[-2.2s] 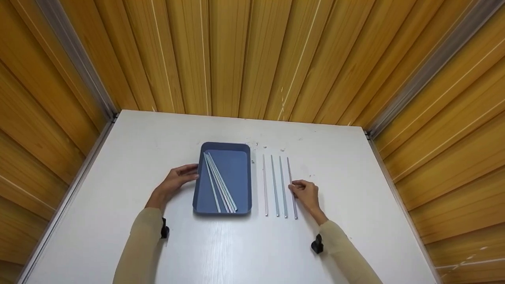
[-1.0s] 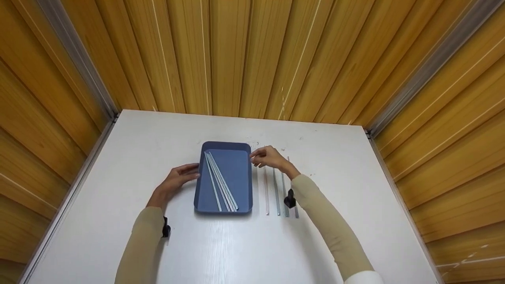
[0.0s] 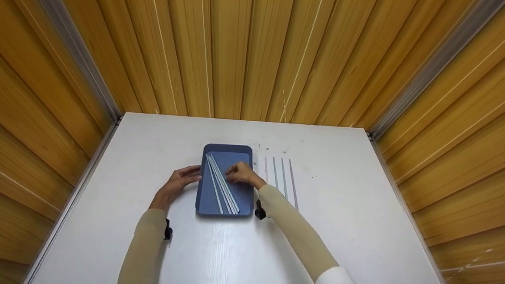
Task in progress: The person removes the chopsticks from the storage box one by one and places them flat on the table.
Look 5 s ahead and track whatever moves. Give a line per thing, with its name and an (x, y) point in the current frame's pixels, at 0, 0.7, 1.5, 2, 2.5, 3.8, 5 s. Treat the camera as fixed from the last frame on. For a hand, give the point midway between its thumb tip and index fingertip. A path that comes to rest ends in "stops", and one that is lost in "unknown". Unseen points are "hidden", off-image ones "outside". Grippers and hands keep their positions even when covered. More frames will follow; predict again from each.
pale green chopstick: (224, 182) (225, 182) (226, 179) (226, 177) (226, 173) (273, 167) (306, 183)
right hand: (230, 179) (228, 181) (229, 180) (230, 180) (231, 176) (278, 169) (310, 183)

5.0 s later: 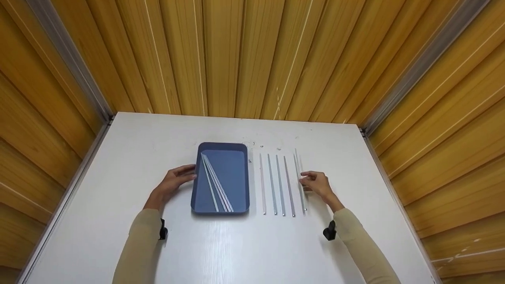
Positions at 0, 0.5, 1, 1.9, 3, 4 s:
right hand: (305, 180) (303, 187) (302, 187) (299, 177) (249, 168) (226, 175)

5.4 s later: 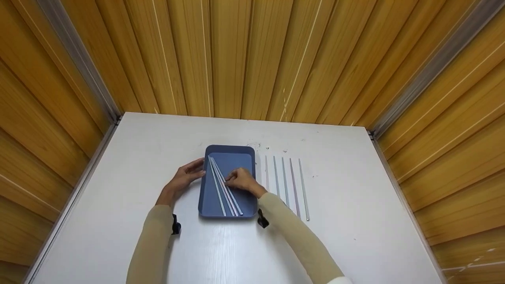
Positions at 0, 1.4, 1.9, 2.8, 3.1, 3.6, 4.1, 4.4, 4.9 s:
light blue chopstick: (226, 185) (229, 178) (238, 175) (274, 174) (288, 175) (306, 183) (315, 188) stops
right hand: (230, 185) (233, 179) (242, 174) (278, 174) (291, 176) (310, 183) (319, 188) stops

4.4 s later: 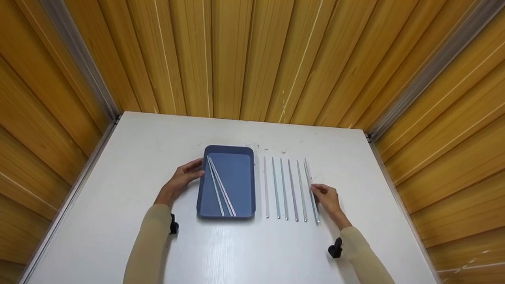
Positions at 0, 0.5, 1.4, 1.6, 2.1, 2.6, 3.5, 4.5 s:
right hand: (316, 189) (314, 190) (298, 171) (278, 165) (241, 173) (231, 183) stops

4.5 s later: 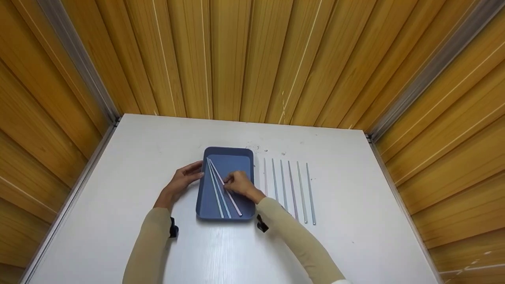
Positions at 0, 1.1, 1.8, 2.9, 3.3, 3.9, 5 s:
pink chopstick: (225, 187) (227, 181) (235, 180) (260, 180) (278, 180) (302, 186) (323, 196)
right hand: (229, 187) (233, 184) (237, 182) (264, 181) (283, 181) (306, 187) (328, 197)

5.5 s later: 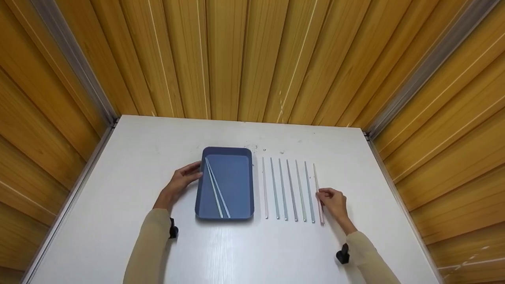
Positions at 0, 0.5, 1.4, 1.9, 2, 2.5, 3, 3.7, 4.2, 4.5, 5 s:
light blue chopstick: (218, 188) (218, 188) (218, 188) (218, 188) (218, 188) (218, 188) (218, 187) (220, 185) (226, 180) (227, 179) (232, 177)
right hand: (323, 195) (321, 195) (295, 174) (260, 164) (254, 163) (230, 175) (222, 187) (223, 187) (230, 182) (231, 181) (236, 178)

